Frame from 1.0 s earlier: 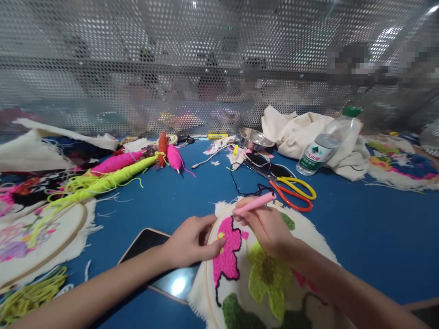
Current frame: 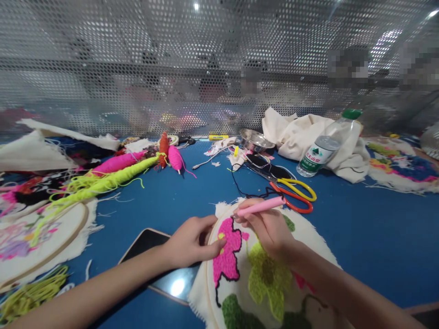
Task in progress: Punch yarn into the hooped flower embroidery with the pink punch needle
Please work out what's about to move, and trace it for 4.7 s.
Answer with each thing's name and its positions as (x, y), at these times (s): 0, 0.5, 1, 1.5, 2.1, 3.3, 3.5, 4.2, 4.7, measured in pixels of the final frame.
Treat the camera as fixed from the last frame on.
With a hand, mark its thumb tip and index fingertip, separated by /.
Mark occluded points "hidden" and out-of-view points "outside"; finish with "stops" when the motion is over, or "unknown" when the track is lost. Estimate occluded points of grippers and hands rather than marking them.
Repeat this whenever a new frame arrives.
pink punch needle with black yarn: (259, 207) (257, 206) (254, 204) (258, 203) (241, 212) (261, 197) (261, 200) (261, 194) (253, 199)
right hand: (244, 213)/(235, 211) (243, 213)/(234, 215) (239, 214)/(233, 214) (243, 212)/(236, 212) (229, 220)/(227, 221) (240, 206)/(244, 207) (237, 209)/(243, 211) (243, 204)/(244, 204) (233, 211)/(236, 213)

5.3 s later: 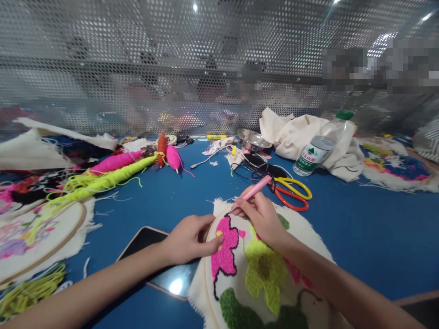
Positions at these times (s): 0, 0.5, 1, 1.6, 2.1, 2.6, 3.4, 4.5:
pink punch needle with black yarn: (253, 191) (247, 202) (246, 195) (248, 198) (260, 189) (243, 200) (258, 188) (244, 202)
right hand: (238, 198)/(240, 201) (230, 209)/(233, 211) (230, 207)/(232, 209) (230, 209)/(236, 211) (242, 196)/(245, 198) (232, 205)/(235, 207) (240, 198)/(241, 200) (235, 210)/(239, 210)

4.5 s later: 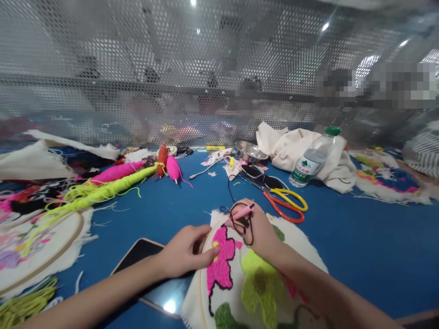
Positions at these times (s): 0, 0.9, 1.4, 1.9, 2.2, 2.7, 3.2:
pink punch needle with black yarn: (241, 213) (242, 207) (240, 218) (238, 224) stops
hooped embroidery with pink and lime flowers: (258, 281) (257, 280) (261, 296) (263, 304) stops
left hand: (220, 249)/(204, 250) (218, 219)/(209, 237) (216, 220)/(212, 230) (224, 229)/(211, 244) (215, 229)/(211, 235) (188, 239)/(181, 234) (187, 257)/(195, 235)
right hand: (232, 221)/(236, 221) (233, 216)/(235, 221) (228, 236)/(228, 241) (226, 244)/(228, 242) stops

